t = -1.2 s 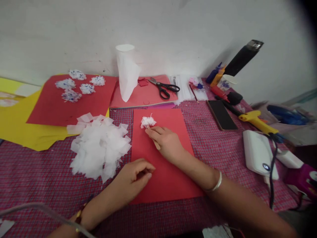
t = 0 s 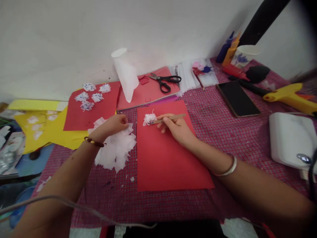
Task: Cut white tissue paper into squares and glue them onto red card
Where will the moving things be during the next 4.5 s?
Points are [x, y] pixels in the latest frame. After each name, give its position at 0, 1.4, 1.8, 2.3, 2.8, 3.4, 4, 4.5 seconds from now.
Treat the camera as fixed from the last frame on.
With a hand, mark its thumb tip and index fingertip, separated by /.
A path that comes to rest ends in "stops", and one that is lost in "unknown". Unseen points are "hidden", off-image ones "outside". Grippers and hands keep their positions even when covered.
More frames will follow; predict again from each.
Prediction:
thin wooden stick: [169, 119] [160, 131] [161, 130] [161, 131] [174, 116] [167, 120] [163, 122] [171, 118]
white tissue square: hidden [135, 136] [138, 134] [144, 141] [148, 122] [149, 119] [148, 120] hidden
left hand: [129, 126]/[126, 126] [133, 133]/[131, 130] [138, 135]/[134, 135] [143, 145]/[145, 146] [148, 125]/[145, 128] [146, 120]/[146, 124] [145, 120]/[146, 124] [121, 124]/[123, 124]
right hand: [162, 117]/[157, 120] [155, 131]/[151, 131] [154, 130]/[151, 130] [158, 129]/[153, 129] [169, 116]/[168, 117] [160, 122]/[155, 123] [156, 124]/[151, 122] [162, 117]/[162, 121]

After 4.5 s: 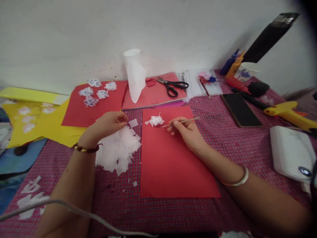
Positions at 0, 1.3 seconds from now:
white tissue square: [133, 123] [153, 126]
left hand: [126, 124]/[128, 124] [152, 127]/[152, 126]
right hand: [172, 120]/[170, 125] [170, 127]/[165, 126]

